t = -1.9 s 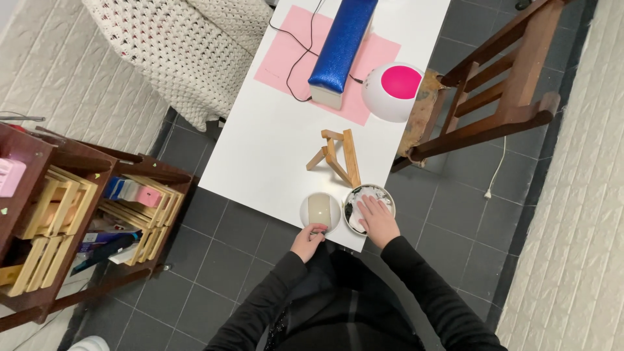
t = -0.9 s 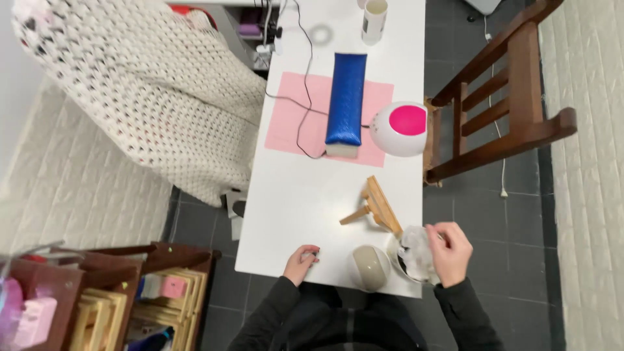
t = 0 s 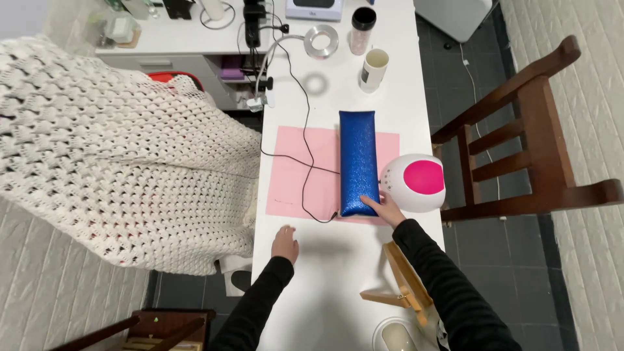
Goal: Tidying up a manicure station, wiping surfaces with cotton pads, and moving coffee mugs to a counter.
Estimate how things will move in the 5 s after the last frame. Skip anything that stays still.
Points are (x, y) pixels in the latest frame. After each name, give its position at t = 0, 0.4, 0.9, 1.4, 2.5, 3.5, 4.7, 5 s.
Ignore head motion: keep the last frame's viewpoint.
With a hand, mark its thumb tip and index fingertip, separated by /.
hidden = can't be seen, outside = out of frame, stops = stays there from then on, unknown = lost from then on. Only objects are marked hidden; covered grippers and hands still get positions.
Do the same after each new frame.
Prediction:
blue glitter arm rest: (358, 163) (356, 159) (362, 141) (339, 115) (335, 98) (335, 98) (332, 106) (330, 102)
white and pink nail lamp: (414, 182) (414, 182) (414, 182) (414, 182) (403, 171) (403, 165) (407, 166) (407, 166)
pink paper table mat: (324, 175) (326, 169) (320, 178) (320, 187) (327, 187) (331, 193) (322, 200) (319, 205)
left hand: (294, 240)/(293, 228) (303, 229)/(298, 207) (299, 246)/(295, 225) (305, 258)/(302, 236) (337, 244)/(338, 227) (338, 251)/(345, 231) (341, 249)/(344, 230) (341, 261)/(345, 241)
right hand: (363, 198)/(375, 192) (360, 189)/(367, 185) (369, 163)/(371, 167) (348, 130)/(355, 132) (410, 145)/(426, 139) (421, 157)/(419, 162) (339, 128)/(345, 129) (334, 121)/(339, 126)

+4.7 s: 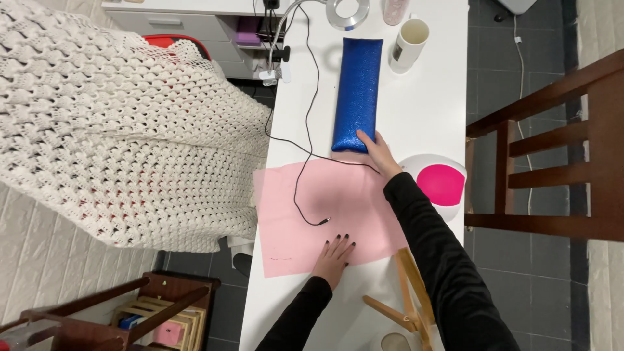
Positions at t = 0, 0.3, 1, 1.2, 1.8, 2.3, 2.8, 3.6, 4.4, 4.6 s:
blue glitter arm rest: (357, 97) (354, 91) (357, 113) stops
white and pink nail lamp: (435, 185) (435, 185) (418, 191) (417, 194) (418, 188) (417, 194) stops
pink paper table mat: (330, 216) (327, 222) (324, 234) (322, 240) (311, 257) (306, 258) (300, 283) (307, 290) (305, 302) (307, 308)
left hand: (346, 263)/(352, 243) (344, 275)/(352, 254) (343, 288)/(344, 274) (342, 291)/(345, 266) (337, 309)/(333, 285) (242, 310)/(231, 304) (240, 315)/(236, 316) (287, 347)/(294, 305) (291, 341)/(296, 321) (270, 334)/(283, 321)
right hand: (359, 131)/(368, 130) (355, 123)/(361, 126) (432, 186)/(450, 187) (435, 189)/(442, 192) (427, 180)/(448, 174) outside outside (340, 347)/(350, 337) (328, 343)/(325, 324) outside/(314, 338)

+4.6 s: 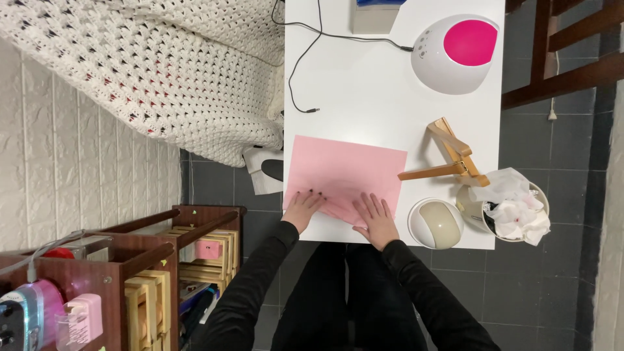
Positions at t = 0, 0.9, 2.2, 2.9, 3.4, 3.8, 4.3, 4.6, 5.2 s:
pink paper table mat: (346, 179) (346, 202) (317, 92) (307, 91) (306, 92) (305, 92) (311, 90) (314, 92) (313, 96)
left hand: (313, 209)/(324, 196) (347, 204)/(345, 198) (275, 215)/(280, 209) (271, 210)/(277, 206) (272, 213)/(277, 208) (270, 210)/(276, 205) (273, 209)/(279, 205) (275, 208)/(281, 203) (278, 207)/(283, 202)
right hand: (360, 221)/(357, 200) (344, 212)/(344, 198) (312, 100)/(308, 88) (297, 99)/(291, 82) (295, 97)/(287, 82) (296, 98)/(288, 76) (291, 86)/(292, 78) (293, 93)/(290, 80) (300, 98)/(295, 78)

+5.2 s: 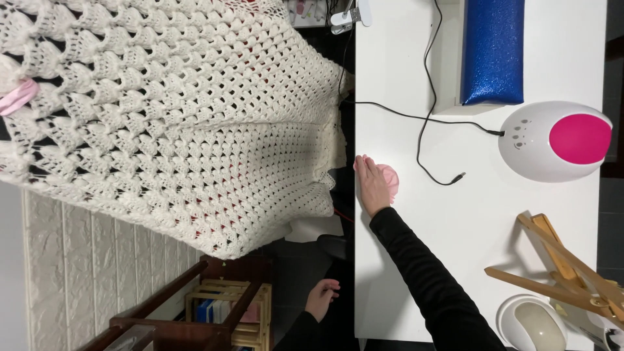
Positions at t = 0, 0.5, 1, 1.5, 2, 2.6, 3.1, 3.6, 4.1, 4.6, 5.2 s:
pink paper table mat: (383, 179) (383, 184) (383, 195) (399, 190) (402, 191) (397, 186) (377, 241) (383, 294) (441, 315) (449, 337) outside
left hand: (333, 289)/(338, 282) (334, 286)/(339, 279) (334, 287)/(339, 280) (331, 287)/(336, 280) (330, 288)/(335, 280) (331, 289)/(337, 281) (329, 288)/(334, 281) (329, 293)/(334, 286) (344, 344)/(345, 334) outside outside
right hand: (367, 180)/(362, 159) (366, 180)/(362, 160) (370, 191)/(362, 171) (372, 184)/(370, 168) (377, 183)/(379, 164) (371, 182)/(373, 162) (363, 244)/(358, 228) (373, 303)/(361, 279) (430, 319)/(419, 303) (441, 342)/(429, 330) outside

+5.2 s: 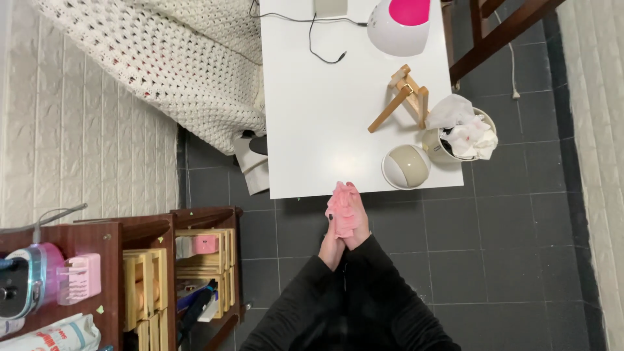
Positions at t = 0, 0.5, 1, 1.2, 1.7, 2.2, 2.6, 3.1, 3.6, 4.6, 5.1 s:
pink paper table mat: (342, 210) (365, 203) (503, 145) (507, 117) (460, 128) (450, 133) (443, 137) (450, 130) (450, 133) (452, 125) (458, 128)
domed white and beige bin lid: (406, 167) (406, 167) (406, 167) (406, 167) (406, 167) (406, 167) (406, 167) (406, 167) (406, 167) (399, 156) (388, 162)
crumpled white tissues: (465, 129) (465, 129) (446, 129) (450, 133) (440, 126) (446, 130) (447, 134) (450, 128) (445, 129) (459, 120) (459, 124)
left hand: (331, 217)/(345, 208) (360, 182)/(375, 177) (439, 134)/(440, 112) (447, 127)/(451, 107) (447, 130)/(445, 116) (432, 144)/(428, 140) (448, 128)/(450, 114) (445, 148)/(435, 144) (440, 151)/(436, 151) (415, 167)/(381, 142) (406, 182)/(377, 147)
right hand: (346, 195)/(341, 185) (370, 212)/(374, 186) (504, 149)/(505, 133) (506, 124)/(509, 106) (465, 140)/(460, 126) (458, 148)/(454, 132) (445, 150)/(438, 142) (455, 143)/(452, 138) (464, 136)/(460, 124) (459, 133)/(455, 123) (459, 138)/(449, 125)

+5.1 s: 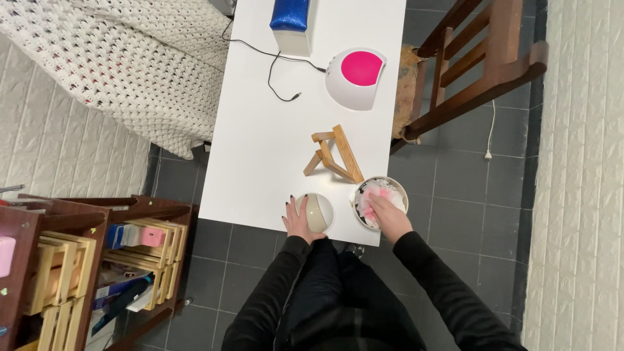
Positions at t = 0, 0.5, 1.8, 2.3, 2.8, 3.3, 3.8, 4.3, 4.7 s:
small round trash bin: (380, 204) (380, 204) (380, 204) (379, 201) (375, 204) (375, 220) (314, 243) (244, 314) (153, 311)
domed white and beige bin lid: (314, 213) (335, 215) (386, 195) (384, 198) (379, 201) (376, 217) (305, 250) (228, 329) (127, 327)
left hand: (324, 237)/(304, 197) (340, 238)/(316, 193) (373, 223)/(389, 173) (374, 225)/(381, 174) (365, 227)/(365, 174) (369, 240)/(359, 190) (324, 278)/(274, 248) (261, 342)/(201, 346) (166, 336)/(105, 344)
right hand: (374, 212)/(368, 197) (378, 216)/(378, 204) (396, 218)/(416, 195) (378, 225)/(406, 189) (379, 228)/(406, 192) (375, 244)/(401, 200) (332, 264)/(311, 211) (264, 326)/(224, 292) (135, 323)/(135, 289)

